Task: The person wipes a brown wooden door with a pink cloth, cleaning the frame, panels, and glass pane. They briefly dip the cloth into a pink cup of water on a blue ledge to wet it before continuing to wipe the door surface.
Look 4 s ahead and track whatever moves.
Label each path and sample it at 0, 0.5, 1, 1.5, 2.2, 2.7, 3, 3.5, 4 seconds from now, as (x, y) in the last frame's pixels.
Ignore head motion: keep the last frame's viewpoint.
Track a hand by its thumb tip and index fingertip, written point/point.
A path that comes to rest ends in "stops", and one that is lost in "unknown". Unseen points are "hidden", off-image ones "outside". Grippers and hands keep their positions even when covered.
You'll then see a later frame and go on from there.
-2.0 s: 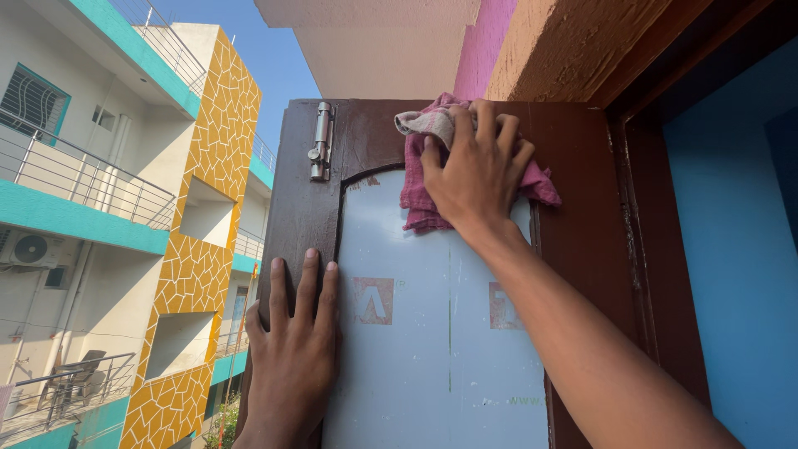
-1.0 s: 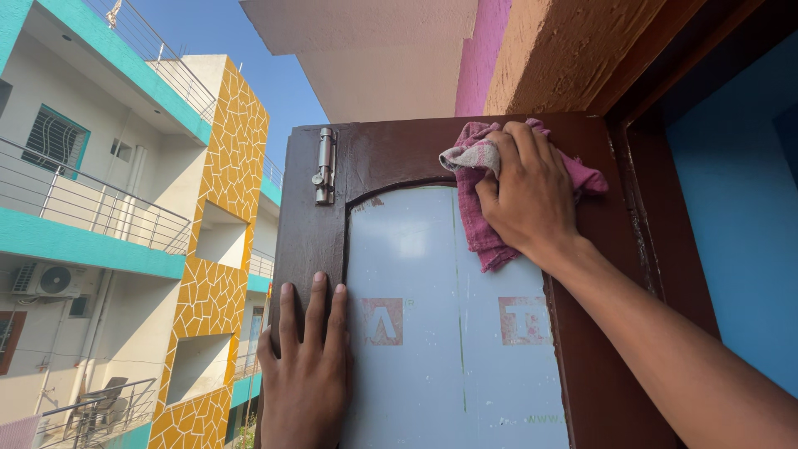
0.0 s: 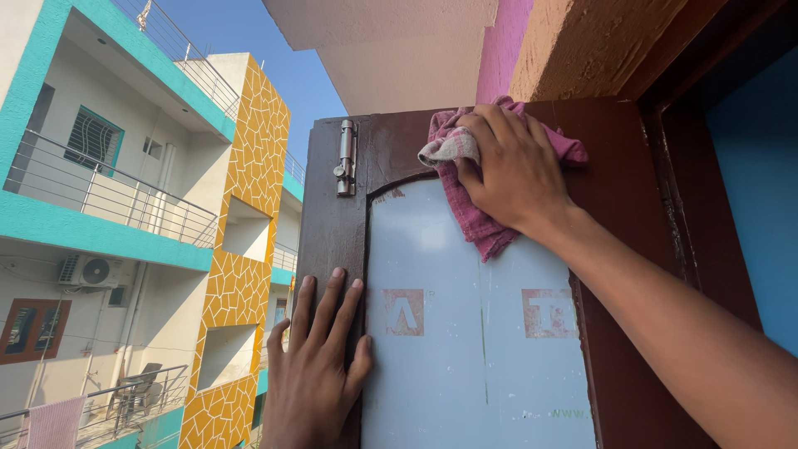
pink cloth: (489, 170) (496, 181) (442, 227) (418, 299) (402, 300) (359, 340) (365, 313) (354, 320) (351, 347)
brown wooden door with glass pane: (480, 293) (482, 304) (482, 311) (489, 328) (469, 378) (482, 401) (489, 414) (495, 414) (499, 415)
left hand: (362, 341)/(350, 282) (369, 366)/(306, 299) (364, 367)/(303, 301) (363, 376)/(302, 307) (349, 399)/(277, 335) (311, 409)/(301, 394) (308, 403)/(309, 398) (306, 396)/(314, 390) (309, 407)/(317, 380)
right hand: (460, 163)/(466, 120) (470, 179)/(467, 135) (416, 238)/(401, 196) (385, 310)/(370, 268) (365, 297)/(357, 255) (350, 367)/(304, 347) (340, 339)/(308, 302) (333, 342)/(303, 297) (336, 390)/(291, 348)

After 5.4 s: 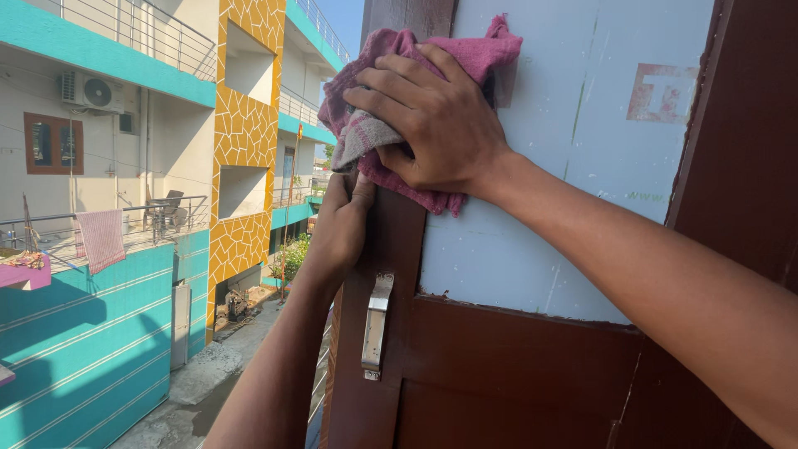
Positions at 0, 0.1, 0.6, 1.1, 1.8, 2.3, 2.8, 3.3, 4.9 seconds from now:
pink cloth: (411, 115) (413, 117) (412, 114) (416, 156) (424, 218) (413, 232) (418, 220) (443, 127) hidden
brown wooden door with glass pane: (549, 237) (547, 241) (536, 265) (530, 305) (521, 343) (525, 331) (521, 334) (524, 290) (551, 188)
left hand: (367, 172)/(369, 176) (367, 172)/(368, 176) (361, 173)/(363, 173) (361, 175)/(363, 172) (360, 279)/(356, 279) (354, 277)/(346, 260) (353, 275)/(349, 280) (345, 276)/(340, 284) (389, 96)/(362, 98)
right hand: (390, 144)/(356, 87) (391, 141)/(361, 85) (390, 122)/(374, 69) unknown

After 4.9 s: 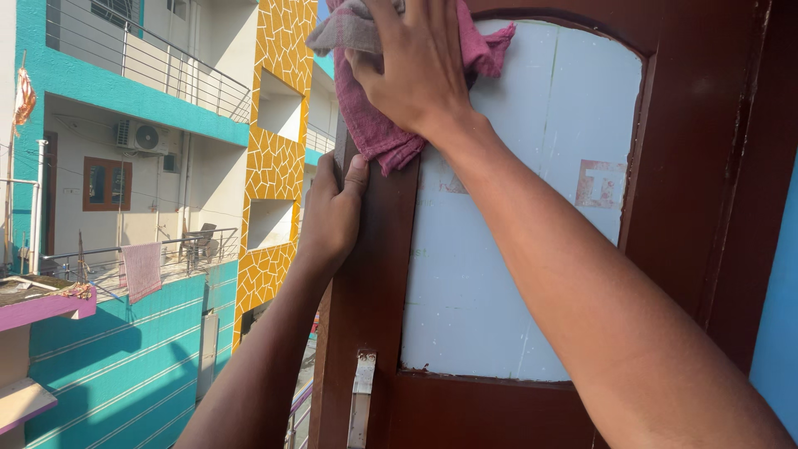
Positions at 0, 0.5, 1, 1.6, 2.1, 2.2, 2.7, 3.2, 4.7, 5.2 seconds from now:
pink cloth: hidden (389, 55) (393, 44) (398, 30) outside (383, 6) outside outside (389, 3) outside
brown wooden door with glass pane: (517, 237) (512, 233) (512, 237) (512, 202) (516, 186) (518, 193) (503, 179) (502, 166) stops
left hand: (358, 156)/(339, 153) (354, 160)/(343, 163) (354, 156)/(345, 156) (352, 164)/(341, 179) (348, 167)/(341, 168) (352, 168)/(343, 176) (358, 59)/(316, 67) (369, 53)/(322, 72) (347, 50)/(334, 68) (344, 44)/(332, 69)

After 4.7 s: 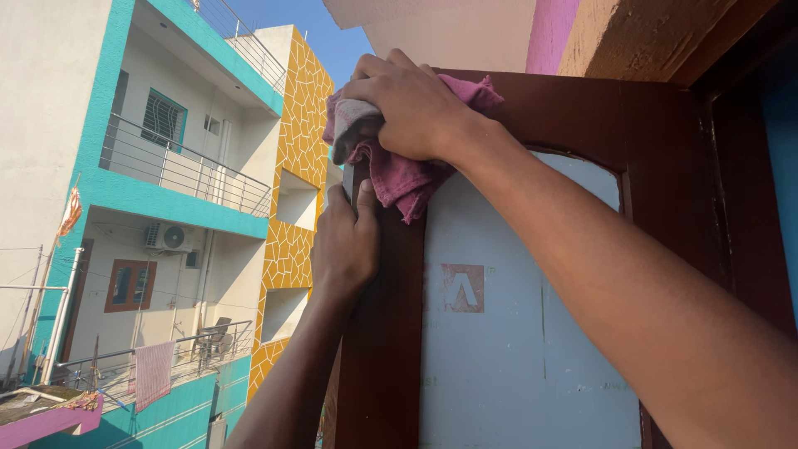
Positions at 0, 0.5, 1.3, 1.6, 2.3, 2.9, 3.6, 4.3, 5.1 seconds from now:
pink cloth: (399, 140) (404, 130) (415, 110) (494, 104) (480, 104) (555, 101) (591, 116) (463, 103) (593, 104)
brown wooden door with glass pane: (524, 277) (526, 272) (531, 272) (528, 268) (524, 268) (519, 260) (518, 270) (522, 270) (528, 265)
left hand: (365, 184)/(352, 195) (363, 180)/(350, 197) (361, 178)/(350, 197) (361, 175)/(351, 194) (356, 174)/(343, 193) (354, 174)/(342, 194) stops
right hand: (379, 126)/(345, 97) (373, 115)/(360, 89) (411, 89)/(382, 65) (487, 86)/(477, 47) (456, 83)/(458, 35) (543, 64)/(554, 38) (586, 89)/(581, 44) (445, 65)/(456, 27) (579, 52)/(592, 31)

